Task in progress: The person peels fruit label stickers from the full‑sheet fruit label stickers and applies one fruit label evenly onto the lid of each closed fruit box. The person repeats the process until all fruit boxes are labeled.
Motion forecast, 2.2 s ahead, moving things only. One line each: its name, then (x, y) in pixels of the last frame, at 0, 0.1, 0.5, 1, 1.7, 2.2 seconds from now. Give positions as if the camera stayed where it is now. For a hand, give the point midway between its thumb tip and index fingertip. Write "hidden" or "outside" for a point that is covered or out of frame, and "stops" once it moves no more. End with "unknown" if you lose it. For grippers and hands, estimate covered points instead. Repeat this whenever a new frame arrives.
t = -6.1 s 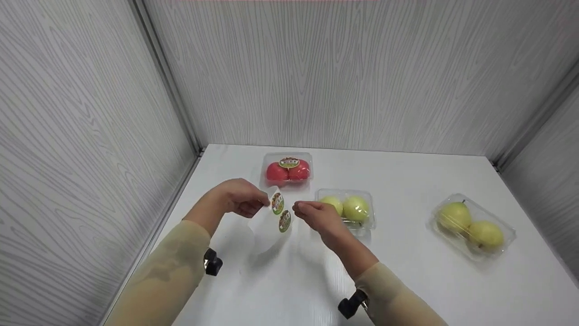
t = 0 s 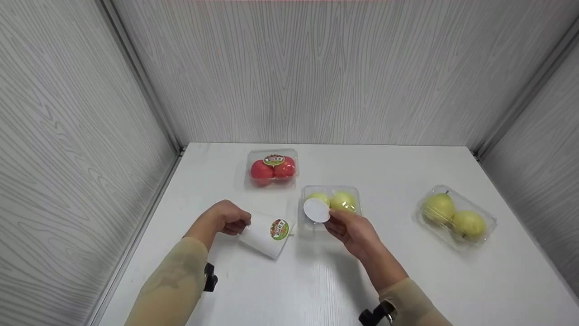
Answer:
white sticker backing sheet: (267, 235) (264, 234) (256, 229) (250, 227) stops
left hand: (245, 219) (242, 219) (233, 216) (228, 216) (224, 206) (240, 174)

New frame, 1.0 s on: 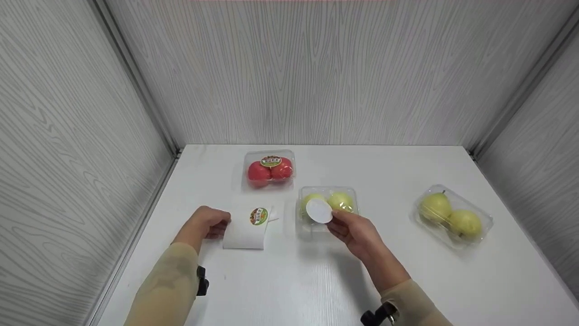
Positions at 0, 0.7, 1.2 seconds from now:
left hand: (225, 218) (221, 208) (237, 176)

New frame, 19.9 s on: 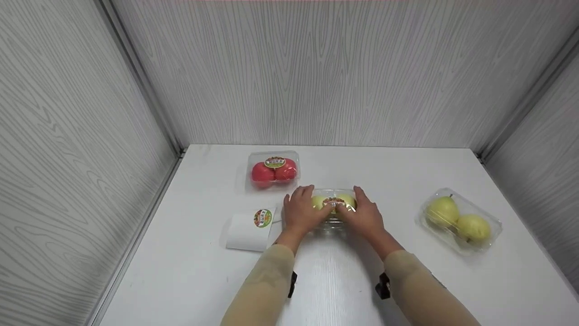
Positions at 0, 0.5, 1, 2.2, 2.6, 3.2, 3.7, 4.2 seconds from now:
left hand: (319, 190) (319, 191) (321, 192) (317, 189) (319, 191) (315, 212) (316, 225) (317, 230)
right hand: (343, 191) (343, 192) (344, 193) (345, 190) (345, 193) (348, 212) (348, 221) (348, 225)

